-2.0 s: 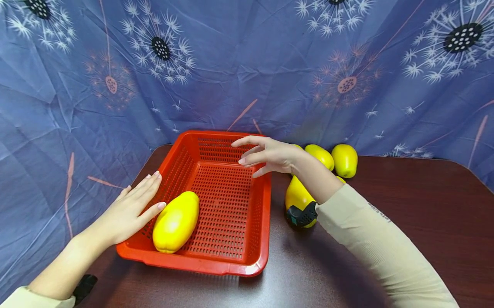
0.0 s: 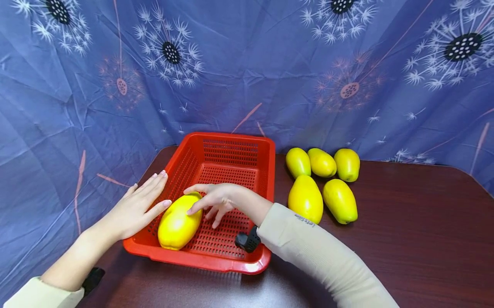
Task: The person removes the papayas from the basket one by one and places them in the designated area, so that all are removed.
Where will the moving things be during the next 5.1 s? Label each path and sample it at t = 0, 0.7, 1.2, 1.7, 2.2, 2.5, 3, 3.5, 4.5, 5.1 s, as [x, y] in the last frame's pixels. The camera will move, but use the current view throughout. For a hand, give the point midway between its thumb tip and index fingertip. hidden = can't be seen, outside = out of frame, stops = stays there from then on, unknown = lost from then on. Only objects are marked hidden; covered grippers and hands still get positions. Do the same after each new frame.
large yellow papaya: [180, 222] [183, 225] [184, 225] [185, 225] [185, 225] [185, 225] [188, 218] [192, 212] [191, 197] [199, 182]
right hand: [188, 203] [180, 213] [180, 217] [179, 218] [179, 217] [179, 216] [182, 207] [187, 200] [188, 183] [198, 168]

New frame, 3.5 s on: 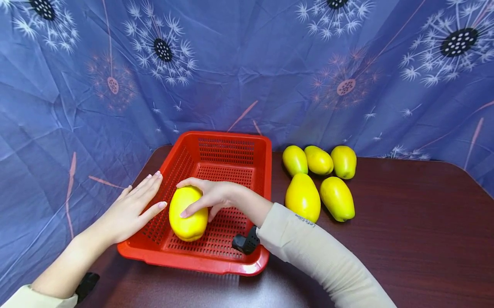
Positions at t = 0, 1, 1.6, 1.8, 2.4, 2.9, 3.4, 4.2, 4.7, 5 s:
large yellow papaya: [188, 214] [187, 198] [195, 184] [203, 177] [240, 170] [284, 167] [332, 173] [374, 192] [381, 202] [380, 204]
right hand: [182, 202] [184, 184] [193, 168] [202, 161] [241, 152] [289, 148] [342, 157] [386, 179] [392, 189] [388, 191]

